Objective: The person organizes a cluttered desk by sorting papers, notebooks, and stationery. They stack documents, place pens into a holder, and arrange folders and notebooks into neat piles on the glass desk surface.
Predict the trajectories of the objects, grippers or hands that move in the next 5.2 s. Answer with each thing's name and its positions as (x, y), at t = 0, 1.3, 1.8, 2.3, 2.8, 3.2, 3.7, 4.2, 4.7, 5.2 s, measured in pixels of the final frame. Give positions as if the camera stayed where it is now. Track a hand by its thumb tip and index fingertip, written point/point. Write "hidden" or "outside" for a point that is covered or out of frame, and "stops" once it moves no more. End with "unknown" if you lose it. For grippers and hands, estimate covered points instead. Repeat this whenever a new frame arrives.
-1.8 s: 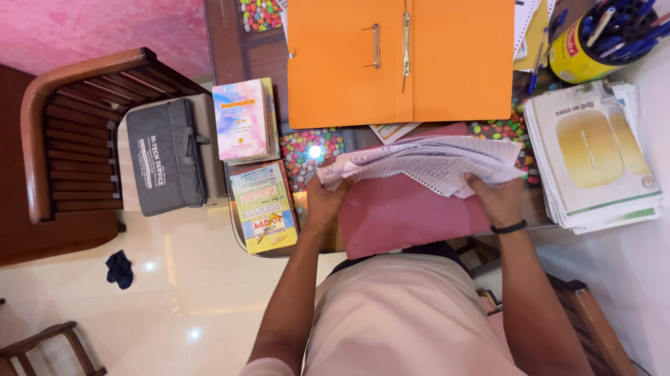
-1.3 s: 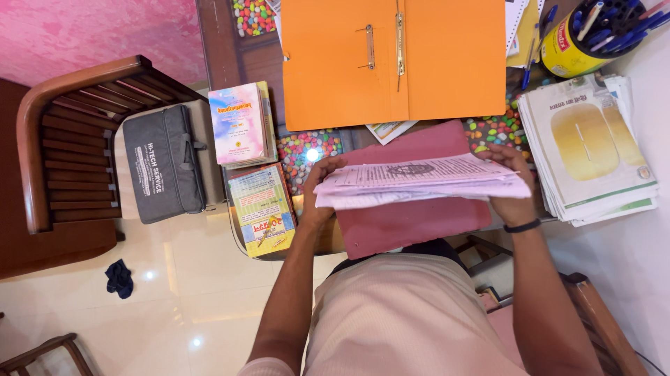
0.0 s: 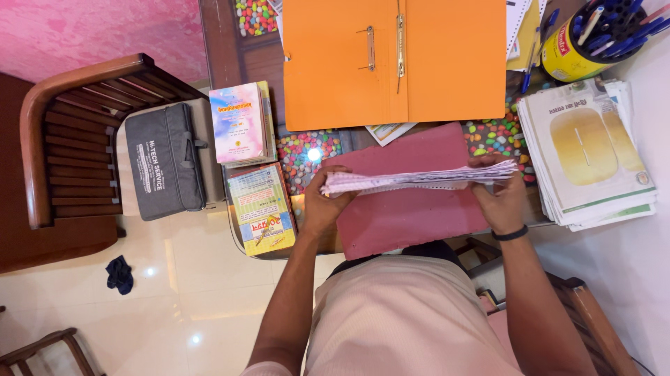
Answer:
stack of handwritten papers: (419, 179) (416, 172) (435, 163) (330, 59) (338, 45) (366, 51) hidden hidden hidden hidden
orange folder: (395, 60) (395, 60) (395, 60) (415, 42) (410, 51) (415, 45) (364, 64) (371, 61) (367, 110) (390, 193)
left hand: (356, 191)/(347, 174) (357, 187)/(347, 173) (372, 185)/(369, 171) (327, 116)/(312, 112) (330, 94)/(316, 92) (360, 101)/(348, 99) (299, 133)/(301, 126) (320, 115)/(308, 110) (293, 102)/(280, 89) (334, 216)/(322, 213)
right hand: (471, 180)/(482, 164) (465, 175)/(469, 161) (489, 136)/(478, 122) (478, 93)/(496, 77) (498, 73)/(498, 61) (433, 41)/(428, 29) (388, 84)/(395, 74) (393, 68)/(401, 49) (425, 102)/(417, 78) (416, 152)/(414, 138)

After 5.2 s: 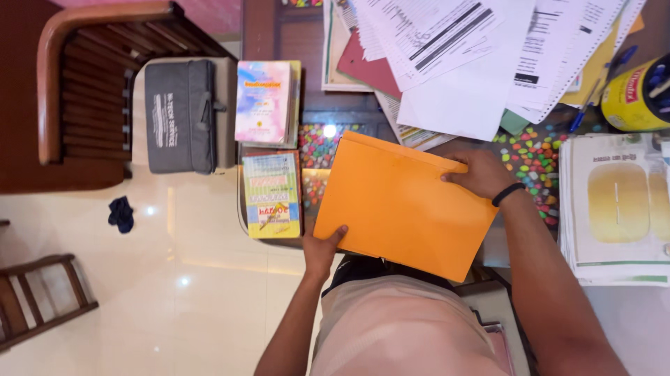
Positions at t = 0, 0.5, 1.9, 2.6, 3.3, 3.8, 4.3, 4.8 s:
orange folder: (404, 205) (398, 213) (420, 211) stops
stack of lined and printed sheets: (461, 52) (461, 52) (461, 10) (475, 9) (499, 9) outside (460, 3) (475, 19)
green folder: (513, 123) (513, 123) (513, 123) (513, 123) (513, 123) (513, 123) outside outside
left hand: (344, 225)/(333, 218) (344, 231)/(316, 215) (382, 39)/(355, 22) (393, 32)/(376, 11) (422, 52)/(411, 27) (431, 46)/(414, 31) (397, 66)/(381, 50) (395, 68)/(383, 50)
right hand: (443, 180)/(445, 163) (436, 189)/(441, 159) (487, 88)/(510, 76) (531, 76)/(533, 75) (565, 55)/(592, 48) (581, 38)/(597, 26) (528, 1)/outside (502, 74)/(507, 69)

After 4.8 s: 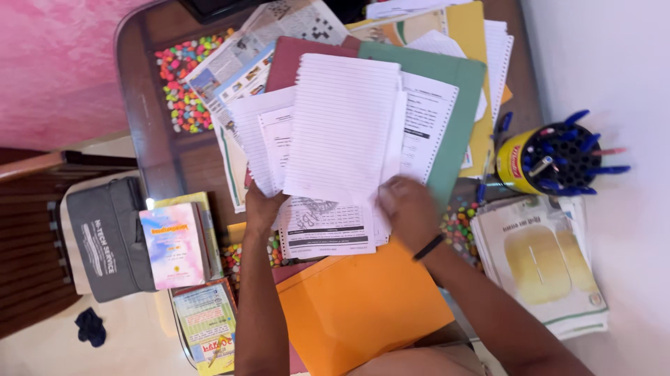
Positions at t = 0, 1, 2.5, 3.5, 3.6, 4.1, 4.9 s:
blue ballpoint pen: (484, 180) (472, 197) (537, 252) (628, 172) (633, 170) (622, 161) hidden
blue ballpoint pen: (500, 131) (452, 180) (537, 144) hidden hidden hidden hidden
left hand: (290, 191)/(276, 173) (451, 213)/(468, 193) (603, 174)/(608, 161) (516, 204)/(517, 187) (498, 212)/(499, 197) (354, 211)/(346, 198) (282, 190)/(254, 183)
right hand: (380, 198)/(386, 189) (470, 212)/(479, 196) (514, 282)/(512, 252) (605, 177)/(612, 175) (603, 177)/(609, 175) (557, 210)/(585, 215) (406, 171)/(431, 149)

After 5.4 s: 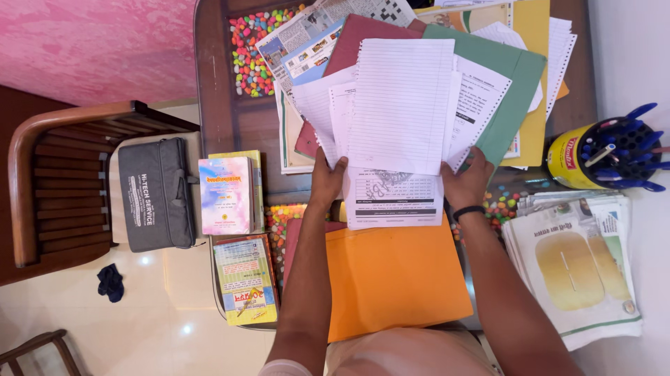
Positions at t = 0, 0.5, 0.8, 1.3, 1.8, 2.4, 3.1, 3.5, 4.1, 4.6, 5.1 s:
stack of lined and printed sheets: (396, 131) (369, 161) (363, 170) (371, 213) (397, 243) (388, 278) (389, 289) (381, 292) (376, 293) (367, 322) (373, 290)
left hand: (343, 159)/(334, 146) (334, 177)/(333, 175) (336, 194)/(329, 183) (342, 239)/(337, 225) (286, 276)/(317, 261) (334, 301)/(331, 286) (325, 293)/(327, 283) (335, 304)/(328, 286) (307, 302)/(305, 293) (315, 311)/(307, 298) (317, 304)/(315, 290)
right hand: (445, 165)/(476, 146) (421, 179)/(423, 153) (411, 179)/(416, 158) (412, 226)/(407, 208) (410, 250)/(417, 229) (377, 311)/(387, 291) (387, 320)/(393, 301) (371, 332)/(382, 305) (445, 295)/(450, 283) (417, 312)/(423, 299) (423, 292)/(427, 290)

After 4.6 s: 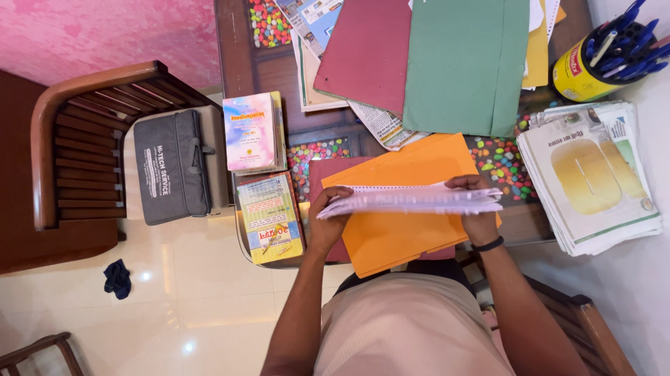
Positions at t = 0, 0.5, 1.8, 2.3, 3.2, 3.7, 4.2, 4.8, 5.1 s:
stack of lined and printed sheets: (408, 201) (408, 183) (427, 129) (369, 148) (377, 190) (396, 189) (398, 182) (434, 188) (434, 188)
green folder: (466, 65) (466, 65) (461, 62) (434, 158) (419, 178) (401, 190) (405, 185) (422, 174) (422, 174)
sheet with blue diagram: (535, 15) (535, 15) (535, 15) (535, 15) (535, 15) (535, 15) (535, 15) (500, 1) (498, 8)
left hand: (354, 207)/(347, 194) (355, 203)/(351, 193) (382, 152)/(372, 141) (333, 170)/(327, 157) (350, 200)/(341, 189) (370, 198)/(362, 189) (378, 192)/(366, 183) (477, 85)/(477, 57) (498, 57)/(500, 41)
right hand: (450, 197)/(455, 182) (449, 194)/(452, 195) (504, 71)/(510, 60) (481, 172)/(482, 158) (431, 213)/(449, 182) (456, 203)/(451, 183) (444, 205)/(444, 180) (463, 193)/(457, 174) (463, 188)/(458, 176)

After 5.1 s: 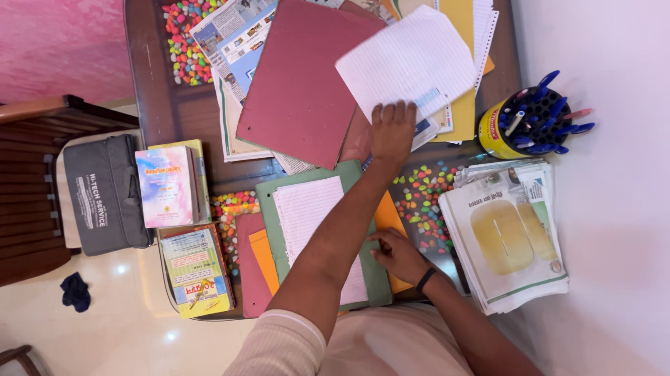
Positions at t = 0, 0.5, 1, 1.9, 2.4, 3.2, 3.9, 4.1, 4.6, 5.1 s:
stack of lined and printed sheets: (312, 217) (312, 217) (312, 217) (312, 217) (312, 217) (312, 217) (338, 267) (362, 256) (403, 264) (397, 267)
green folder: (330, 235) (330, 235) (329, 244) (323, 244) (329, 243) (351, 239) (356, 254) (379, 257) (413, 275) (409, 275)
sheet with blue diagram: (406, 67) (335, 169) (295, 252) (315, 253) (312, 257) (312, 257) (329, 272) (344, 268) (378, 297) (373, 299)
maroon folder: (301, 81) (301, 81) (301, 81) (301, 81) (301, 81) (282, 146) (284, 214) (285, 214) (284, 220) (285, 221)
left hand: (407, 118)/(411, 100) (291, 212)/(282, 205) (267, 285)/(266, 276) (292, 288)/(289, 278) (272, 254)/(270, 250) (249, 211)/(221, 198) (265, 280)/(259, 263) (273, 288)/(263, 271) (306, 306)/(302, 279) (304, 292)/(302, 273)
right hand: (372, 253)/(370, 239) (357, 258)/(372, 232) (357, 258)/(370, 233) (366, 249)/(368, 237) (366, 254)/(368, 235) (379, 253)/(380, 237) (370, 264)/(368, 243) (409, 276)/(408, 255) (462, 316)/(474, 295) (447, 309)/(459, 288)

